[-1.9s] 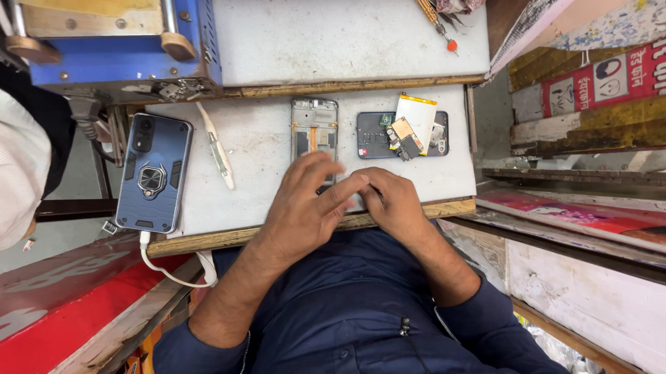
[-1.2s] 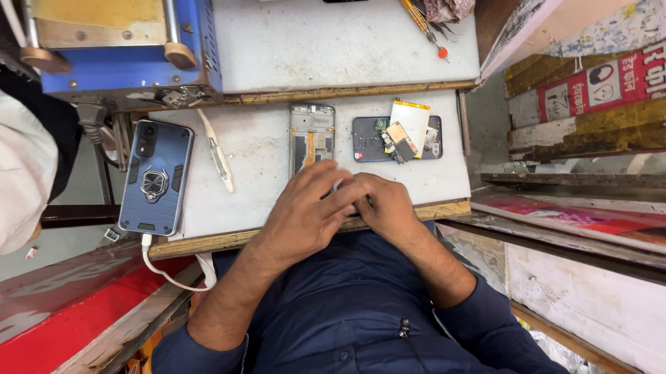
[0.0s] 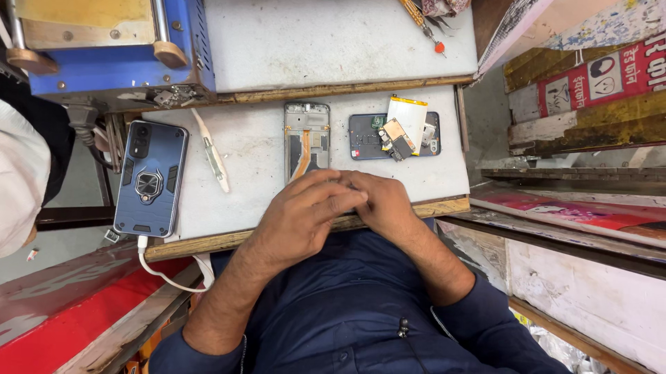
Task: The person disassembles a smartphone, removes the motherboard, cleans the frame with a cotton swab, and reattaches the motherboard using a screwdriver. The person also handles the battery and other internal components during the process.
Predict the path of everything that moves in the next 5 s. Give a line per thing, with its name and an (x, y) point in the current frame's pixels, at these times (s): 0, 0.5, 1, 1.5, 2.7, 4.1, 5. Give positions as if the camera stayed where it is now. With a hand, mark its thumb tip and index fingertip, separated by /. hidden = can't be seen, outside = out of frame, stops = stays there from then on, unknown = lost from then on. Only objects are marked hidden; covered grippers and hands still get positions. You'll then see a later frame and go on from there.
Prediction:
red-handled precision screwdriver: hidden (318, 191) (290, 198) (262, 206) hidden hidden (241, 200)
left hand: (334, 211)/(358, 190) (328, 193)/(307, 169) (343, 199)/(333, 187) (273, 200)/(243, 192) (293, 202)/(303, 180) (295, 203)/(305, 185) (253, 200)/(226, 183)
right hand: (350, 192)/(338, 176) (342, 196)/(343, 186) (342, 198)/(344, 185) (332, 204)/(332, 185) (356, 173)/(356, 162) (376, 151)/(376, 143) (372, 144)/(377, 139)

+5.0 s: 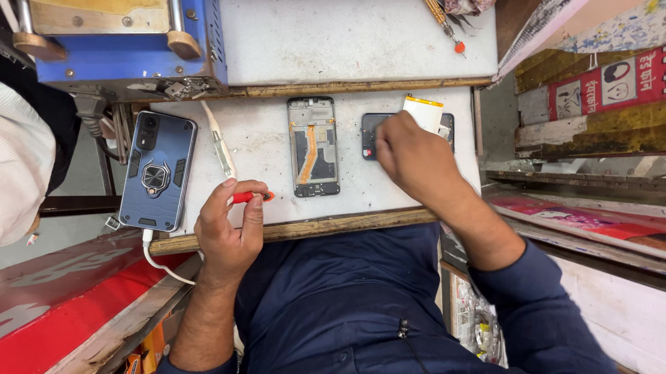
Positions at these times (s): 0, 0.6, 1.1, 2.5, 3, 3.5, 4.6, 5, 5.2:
red-handled precision screwdriver: (248, 196) (263, 194) (298, 197) (294, 195) (286, 192) (291, 194) (304, 202) (284, 196) (284, 196)
left hand: (259, 196)/(233, 179) (275, 195)/(245, 176) (310, 200)/(282, 176) (310, 198)/(274, 175) (303, 194)/(262, 170) (307, 195)/(272, 172) (324, 203)/(291, 190) (304, 192)/(274, 183) (303, 191)/(277, 182)
right hand: (382, 143)/(387, 138) (325, 197)/(325, 188) (321, 207)/(326, 194) (320, 203)/(321, 191) (319, 201)/(319, 191) (321, 204)/(321, 192) (326, 200)/(327, 191) (344, 180)/(340, 175) (353, 179)/(347, 178)

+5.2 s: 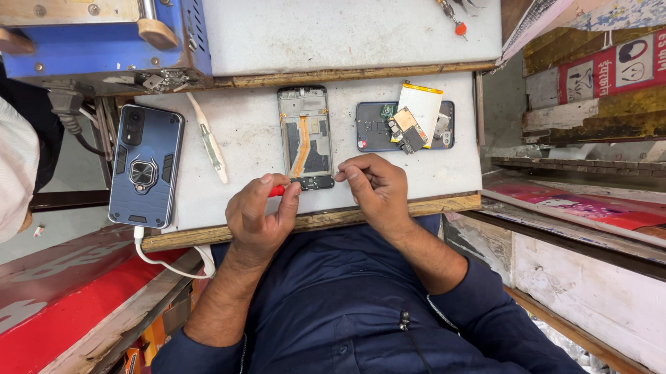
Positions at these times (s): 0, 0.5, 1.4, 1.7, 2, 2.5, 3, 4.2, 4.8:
red-handled precision screwdriver: (278, 190) (285, 192) (296, 186) (300, 185) hidden hidden hidden hidden (270, 181)
left hand: (298, 184)/(270, 177) (301, 183)/(279, 177) (306, 193)/(298, 183) (310, 196)/(321, 180) (301, 193)/(314, 172) (300, 194)/(310, 172) (298, 196)/(311, 176) (301, 193)/(305, 175) (280, 184)/(252, 159)
right hand: (351, 171)/(344, 169) (354, 171)/(346, 171) (317, 185)/(315, 176) (319, 187)/(316, 173) (315, 185)/(314, 173) (314, 183)/(313, 173) (313, 186)/(312, 176) (317, 183)/(315, 174) (312, 198)/(310, 180)

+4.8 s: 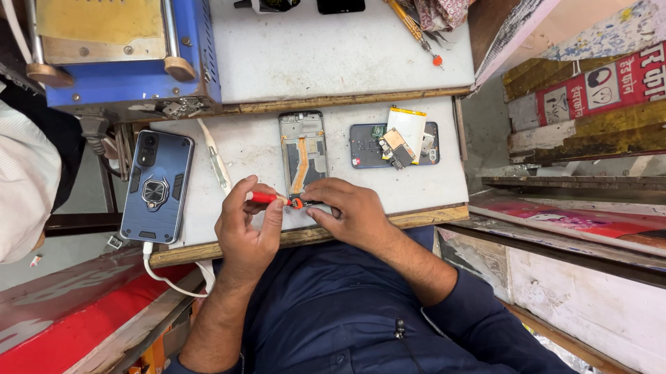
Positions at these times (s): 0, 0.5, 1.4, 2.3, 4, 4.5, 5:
red-handled precision screwdriver: (271, 198) (261, 199) (288, 208) (291, 208) (274, 206) (280, 211) (298, 205)
left hand: (280, 202)/(255, 177) (270, 202)/(239, 179) (297, 210)/(273, 196) (302, 210)/(277, 197) (288, 202)/(262, 195) (290, 205)/(272, 201) (302, 210)/(295, 201)
right hand: (311, 215)/(308, 198) (316, 206)/(312, 196) (316, 212)/(318, 201) (320, 209)/(324, 203) (415, 352)/(401, 339) unknown

